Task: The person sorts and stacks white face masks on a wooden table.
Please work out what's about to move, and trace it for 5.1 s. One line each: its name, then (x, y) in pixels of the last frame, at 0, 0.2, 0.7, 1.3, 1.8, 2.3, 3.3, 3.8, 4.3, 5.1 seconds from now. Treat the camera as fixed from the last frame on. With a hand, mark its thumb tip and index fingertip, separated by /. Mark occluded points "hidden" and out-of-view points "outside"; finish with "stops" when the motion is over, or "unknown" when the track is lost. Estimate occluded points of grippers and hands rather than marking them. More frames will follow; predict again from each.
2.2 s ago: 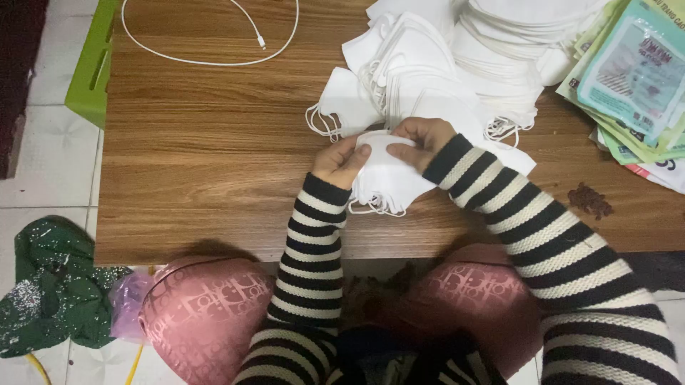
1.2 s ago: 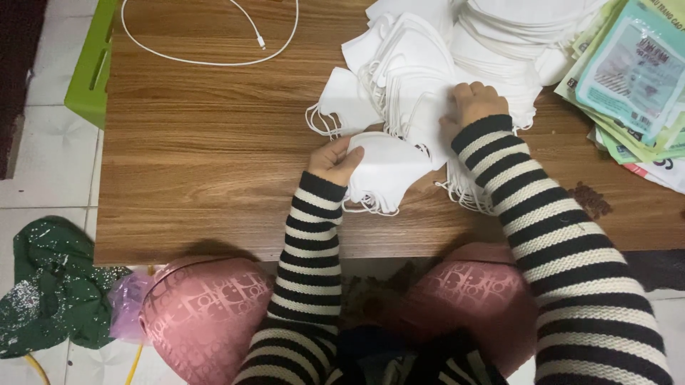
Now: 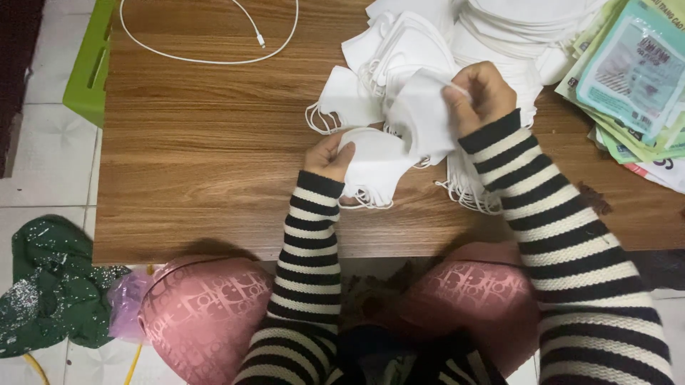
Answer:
stack of white face masks: (375, 166) (364, 171) (385, 175) (385, 170) (387, 174) (383, 171) (384, 174) (382, 171) (378, 169) (375, 172)
white face mask: (425, 112) (412, 156) (394, 169) hidden hidden hidden hidden hidden hidden hidden
white face mask: hidden hidden hidden (432, 116) (432, 117) (442, 114) (391, 171) hidden hidden hidden
white face mask: hidden hidden hidden hidden hidden hidden hidden (424, 106) (427, 107) (387, 159)
left hand: (350, 149)/(352, 131) (354, 143)/(354, 130) (367, 150)/(367, 136) (362, 150)/(358, 117) (362, 160)/(369, 150) (358, 161)/(366, 155) (366, 150)/(365, 151) (364, 151)/(362, 151) (355, 152)/(357, 146) (356, 144)/(358, 134)
right hand: (450, 89)/(459, 89) (409, 130)/(416, 121) (392, 148)/(399, 139) (438, 122)/(451, 96) (436, 124)/(452, 90) (444, 95)/(455, 88) (389, 136)/(393, 133) (429, 117)/(444, 88) (434, 109)/(439, 89) (379, 162)/(394, 151)

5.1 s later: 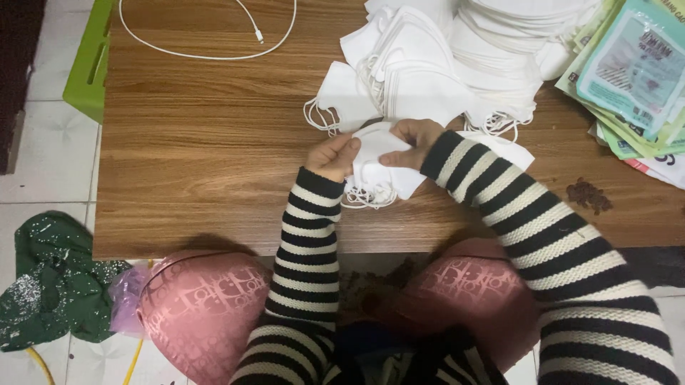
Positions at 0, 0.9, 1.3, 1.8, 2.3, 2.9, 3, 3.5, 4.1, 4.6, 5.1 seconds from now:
white face mask: hidden (420, 103) (419, 105) (422, 105) (424, 97) (389, 151) (384, 155) hidden hidden hidden hidden
white face mask: hidden hidden hidden hidden hidden hidden hidden (412, 99) (420, 107) (410, 124) (383, 160)
left hand: (356, 143)/(358, 133) (343, 135)/(349, 125) (344, 141)/(353, 131) (346, 146)/(354, 132) (346, 146)/(353, 131) (340, 136)/(345, 124) (340, 135)/(345, 123) (351, 142)/(355, 130) (349, 143)/(354, 131) (349, 138)/(353, 128) (357, 142)/(355, 125)
right hand: (379, 161)/(394, 150) (436, 114)/(449, 80) (443, 113)/(456, 81) (456, 106)/(458, 81) (460, 80)/(465, 76) (413, 133)/(416, 127) (409, 139)/(412, 132) (427, 112)/(437, 89) (441, 107)/(451, 95) (428, 113)/(439, 104) (396, 153)/(406, 144)

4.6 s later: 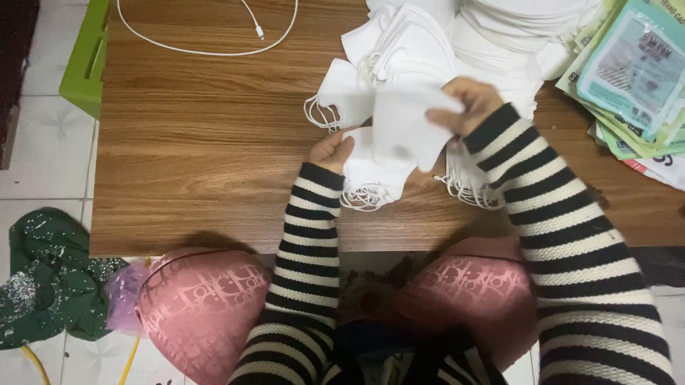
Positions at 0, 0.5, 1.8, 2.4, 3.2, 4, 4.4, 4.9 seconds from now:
stack of white face masks: (371, 173) (379, 169) (384, 166) stops
white face mask: (410, 123) (382, 159) hidden hidden hidden hidden hidden hidden
white face mask: hidden hidden (417, 106) (429, 83) (388, 162) hidden hidden hidden
left hand: (349, 137)/(353, 127) (356, 140)/(355, 124) (359, 144)/(360, 131) (358, 149)/(361, 130) (358, 143)/(356, 126) (359, 145)/(360, 129) (358, 146)/(358, 129) (359, 158)/(349, 111)
right hand: (428, 112)/(439, 104) (396, 153)/(405, 143) (449, 106)/(453, 98) (473, 65)/(480, 61) (402, 138)/(407, 133) (445, 104)/(452, 101) (435, 108)/(440, 101) (448, 84)/(454, 79)

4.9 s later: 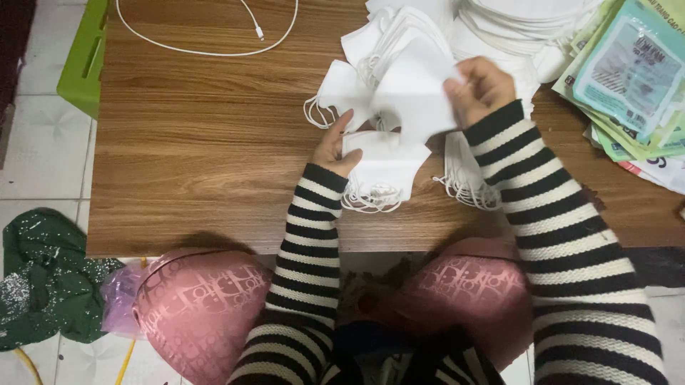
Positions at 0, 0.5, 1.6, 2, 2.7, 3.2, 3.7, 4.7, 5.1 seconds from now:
white face mask: (415, 94) (386, 161) hidden hidden hidden hidden hidden hidden hidden
white face mask: hidden hidden (423, 93) (411, 119) (382, 147) (384, 149) (393, 163) hidden hidden
left hand: (357, 157)/(348, 110) (362, 142)/(362, 137) (352, 138)/(355, 124) (339, 133)/(345, 122) (349, 128)/(348, 123) (348, 133)/(348, 128) (359, 135)/(359, 128) (363, 146)/(369, 140) (360, 148)/(367, 138)
right hand: (447, 84)/(453, 79) (397, 144)/(401, 136) (454, 76)/(458, 72) (434, 95)/(436, 77) (387, 139)/(391, 110) (388, 132)/(404, 124) (389, 146)/(398, 139) (427, 118)/(444, 88) (447, 85)/(453, 79)

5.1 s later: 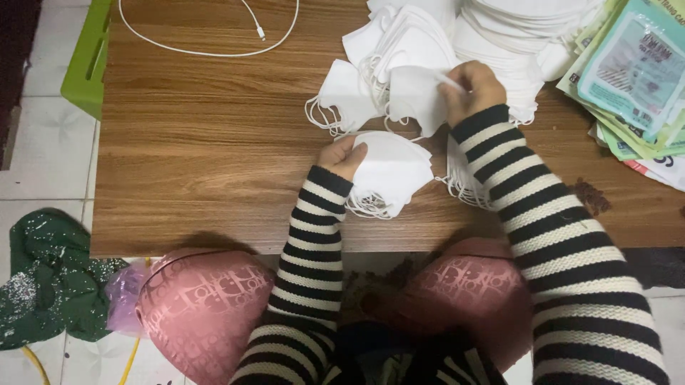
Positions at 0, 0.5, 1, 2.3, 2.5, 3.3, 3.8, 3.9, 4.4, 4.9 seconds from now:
stack of white face masks: (390, 172) (380, 177) (384, 172) (374, 150) (249, 137) (363, 153) (377, 159) (377, 159) (376, 158) (380, 166)
white face mask: (417, 98) (423, 120) (391, 156) hidden hidden hidden hidden hidden hidden hidden
bundle of white face masks: hidden hidden hidden (382, 178) (382, 178) (434, 129) (448, 116) stops
white face mask: hidden hidden hidden hidden hidden hidden (449, 113) (449, 113) (442, 99) (395, 166)
left hand: (361, 149)/(369, 139) (360, 145)/(365, 134) (352, 134)/(354, 127) (339, 132)/(337, 123) (337, 130)/(335, 119) (329, 128)/(329, 111) (350, 143)/(351, 124) (351, 142)/(351, 125) (352, 144)/(352, 126) (357, 138)/(360, 127)
right hand: (448, 85)/(453, 79) (452, 92)/(454, 81) (403, 136)/(410, 123) (410, 106)/(411, 114) (408, 119)/(414, 115) (444, 133)/(458, 102) (458, 109)/(470, 91) (460, 106)/(471, 90) (467, 75)/(472, 74) (388, 145)/(397, 134)

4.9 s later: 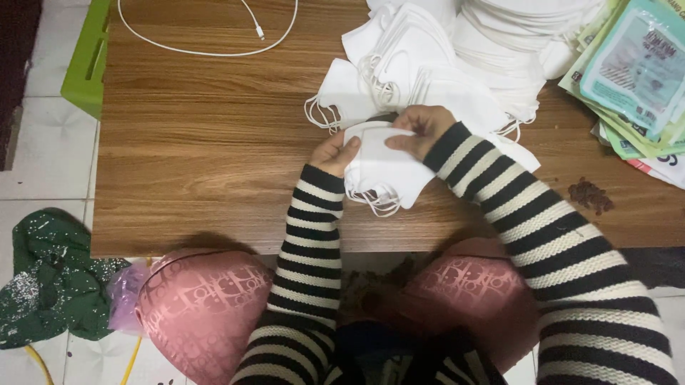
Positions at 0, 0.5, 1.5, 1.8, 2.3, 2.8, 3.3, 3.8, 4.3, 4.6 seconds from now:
stack of white face masks: (379, 166) (385, 162) (385, 163) (373, 174) (386, 161) (383, 159) (365, 162) (390, 167) (386, 155) (387, 156)
white face mask: hidden hidden (443, 110) (408, 150) (391, 161) hidden hidden hidden hidden hidden
white face mask: hidden hidden hidden hidden (442, 109) (441, 113) (412, 152) (398, 165) hidden hidden
left hand: (356, 137)/(359, 127) (361, 140)/(364, 132) (366, 148)/(373, 140) (355, 130)/(369, 130) (366, 139)/(362, 138) (356, 139)/(357, 131) (354, 133)/(359, 126) (367, 138)/(369, 130) (352, 137)/(349, 128) (353, 137)/(348, 127)
right hand: (387, 144)/(397, 133) (399, 123)/(402, 118) (465, 87)/(467, 85) (411, 115)/(420, 113) (449, 108)/(459, 87) (458, 91)/(461, 85) (414, 123)/(422, 110) (393, 139)/(399, 127) (451, 105)/(462, 85) (457, 109)/(468, 86)

